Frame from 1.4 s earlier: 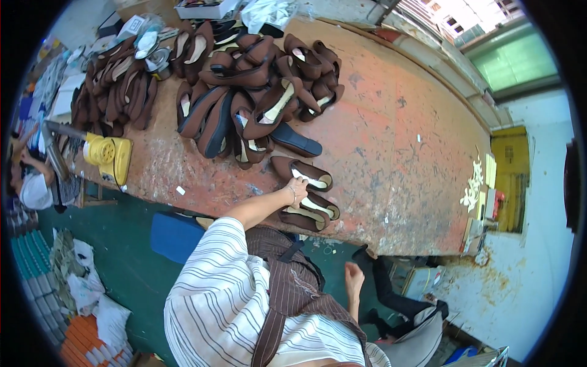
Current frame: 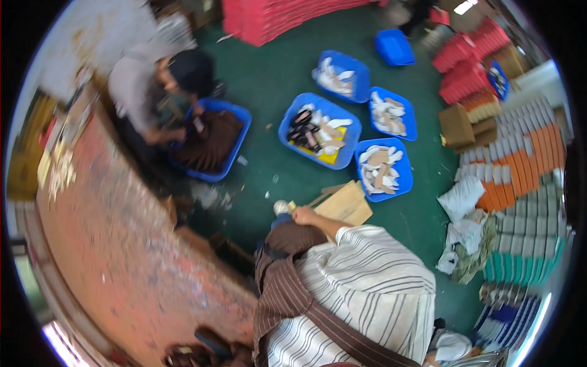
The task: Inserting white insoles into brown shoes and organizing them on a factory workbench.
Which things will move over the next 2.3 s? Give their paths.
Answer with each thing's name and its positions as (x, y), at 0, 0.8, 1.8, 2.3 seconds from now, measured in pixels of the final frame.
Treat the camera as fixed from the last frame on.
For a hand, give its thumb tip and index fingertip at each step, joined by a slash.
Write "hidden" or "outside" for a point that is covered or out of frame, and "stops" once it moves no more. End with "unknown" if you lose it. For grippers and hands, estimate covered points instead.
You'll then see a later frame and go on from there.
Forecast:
left hand: (211, 320)/(214, 323) (238, 200)/(236, 203) (243, 116)/(244, 121) (262, 114)/(258, 121)
right hand: (296, 219)/(293, 220) (341, 212)/(337, 209) (317, 206)/(314, 206) (315, 205)/(312, 206)

